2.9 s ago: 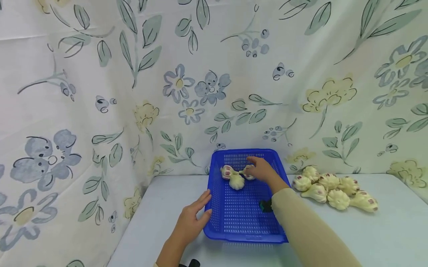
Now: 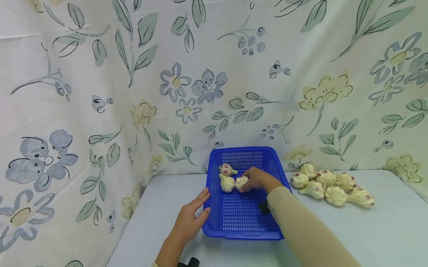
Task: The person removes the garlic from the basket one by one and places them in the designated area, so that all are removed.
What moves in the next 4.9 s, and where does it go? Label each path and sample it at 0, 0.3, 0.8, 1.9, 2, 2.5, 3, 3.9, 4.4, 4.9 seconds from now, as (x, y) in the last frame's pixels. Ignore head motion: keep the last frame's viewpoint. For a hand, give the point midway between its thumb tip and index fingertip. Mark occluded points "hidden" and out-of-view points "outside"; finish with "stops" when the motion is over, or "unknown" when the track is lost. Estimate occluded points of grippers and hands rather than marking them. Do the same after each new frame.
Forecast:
white garlic bulb with purple streaks: (242, 183) (240, 179) (237, 173) (236, 165) (236, 165) (235, 164) (234, 163) (311, 177) (312, 202) (312, 208)
right hand: (241, 187) (239, 182) (237, 175) (234, 166) (234, 166) (233, 163) (232, 162) (310, 176) (310, 199) (307, 207)

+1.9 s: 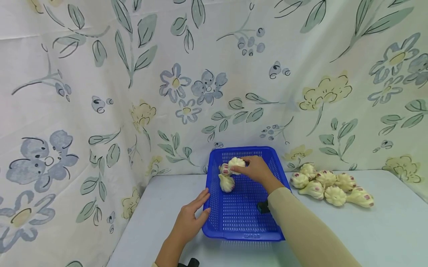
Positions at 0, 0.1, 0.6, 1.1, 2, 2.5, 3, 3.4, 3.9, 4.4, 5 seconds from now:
white garlic bulb with purple streaks: (236, 165) (236, 165) (235, 164) (233, 163) (311, 178) (311, 203) (312, 208) (314, 207) (314, 204) stops
right hand: (234, 167) (234, 167) (232, 164) (231, 162) (309, 176) (310, 200) (306, 208) (310, 206) (314, 204) stops

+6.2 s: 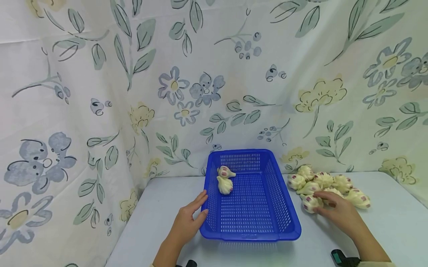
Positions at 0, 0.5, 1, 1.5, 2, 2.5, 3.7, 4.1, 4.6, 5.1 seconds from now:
right hand: (313, 203) (313, 188) (288, 162) (254, 152) (231, 148) (222, 151) (223, 180) (223, 187) stops

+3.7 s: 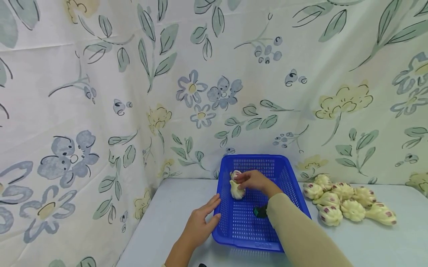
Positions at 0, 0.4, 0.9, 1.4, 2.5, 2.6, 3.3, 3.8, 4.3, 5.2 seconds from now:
cream-white garlic bulb: (237, 191) (236, 193) (236, 195) (236, 194) (233, 173) (233, 171) (269, 163) (307, 174) (341, 195) (350, 220)
right hand: (236, 185) (235, 192) (235, 196) (234, 195) (232, 171) (232, 169) (269, 161) (311, 172) (346, 193) (357, 218)

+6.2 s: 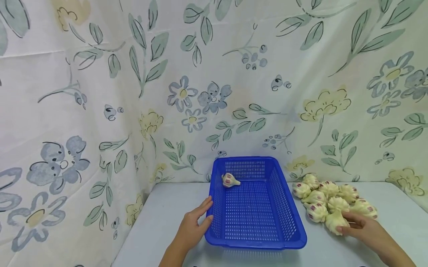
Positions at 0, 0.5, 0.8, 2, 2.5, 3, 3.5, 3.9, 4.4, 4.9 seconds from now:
right hand: (341, 220) (339, 220) (340, 219) (342, 221) (343, 219) (342, 219) (343, 219) (342, 219) (344, 218) (345, 199)

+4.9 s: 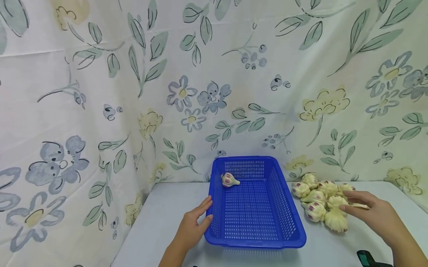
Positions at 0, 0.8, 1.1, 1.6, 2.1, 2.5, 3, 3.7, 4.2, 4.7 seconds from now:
right hand: (344, 199) (276, 153) (257, 150) (234, 150) (227, 167) (228, 171) (228, 176) (225, 187) stops

